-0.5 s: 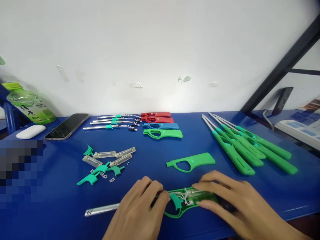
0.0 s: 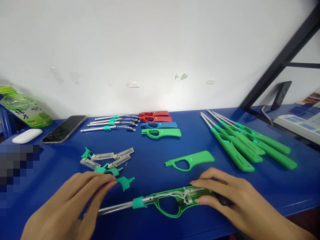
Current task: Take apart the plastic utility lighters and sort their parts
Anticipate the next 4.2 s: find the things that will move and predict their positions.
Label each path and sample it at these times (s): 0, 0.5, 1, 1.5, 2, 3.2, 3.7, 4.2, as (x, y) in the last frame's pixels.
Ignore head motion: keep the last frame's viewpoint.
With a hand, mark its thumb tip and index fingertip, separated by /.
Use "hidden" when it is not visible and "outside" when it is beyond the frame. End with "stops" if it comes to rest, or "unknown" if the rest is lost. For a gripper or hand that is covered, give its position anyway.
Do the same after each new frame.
green lighter shell, base half: (183, 203) (185, 205) (190, 203) (188, 205) (169, 220) (182, 209) (186, 207) (181, 207)
metal nozzle tube with teal collar and wires: (134, 204) (117, 215) (125, 215) (114, 221) (127, 219) hidden hidden (110, 200)
clear plastic fuel tank: (197, 193) (196, 192) (203, 190) (195, 198) (160, 200) (138, 169) stops
dark-handled screwdriver: (226, 200) (230, 208) (245, 210) (241, 219) (190, 213) (220, 213) stops
right hand: (199, 198)/(188, 186) (201, 199)/(193, 189) (220, 194)/(208, 184) (206, 208)/(194, 193) (161, 208)/(156, 196) (191, 210)/(179, 194) (192, 206)/(177, 192) (191, 207)/(179, 194)

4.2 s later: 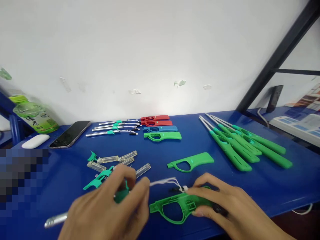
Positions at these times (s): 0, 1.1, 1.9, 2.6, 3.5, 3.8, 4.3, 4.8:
green lighter shell, cover half: (193, 161) (193, 161) (191, 164) (186, 166) (182, 173) (184, 174) (189, 176) (167, 146)
green lighter shell, base half: (184, 205) (177, 154) (159, 150) stops
metal nozzle tube with teal collar and wires: (120, 196) (106, 139) stops
dark-handled screwdriver: (221, 209) hidden (214, 158) (225, 161) (234, 157) (233, 163) (213, 170) (189, 144)
left hand: (134, 179)/(140, 175) (115, 141)/(113, 136) (112, 139)/(111, 135) (111, 141)/(110, 136) (112, 141)/(111, 137) (112, 141)/(111, 136) stops
right hand: (193, 205)/(181, 193) (189, 158)/(183, 152) (198, 163)/(195, 159) (195, 168)/(190, 161) (195, 174)/(186, 165) (193, 178)/(190, 172) (199, 176)/(187, 166) (178, 149)/(171, 141)

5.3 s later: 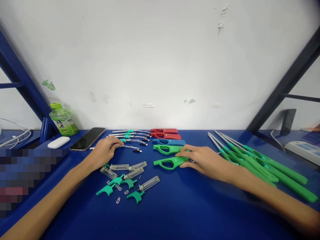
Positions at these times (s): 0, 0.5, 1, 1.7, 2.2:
right hand: (181, 166)/(176, 157) (180, 165)/(176, 156) (180, 166)/(176, 157) (180, 161)/(182, 158) (181, 159)/(183, 156)

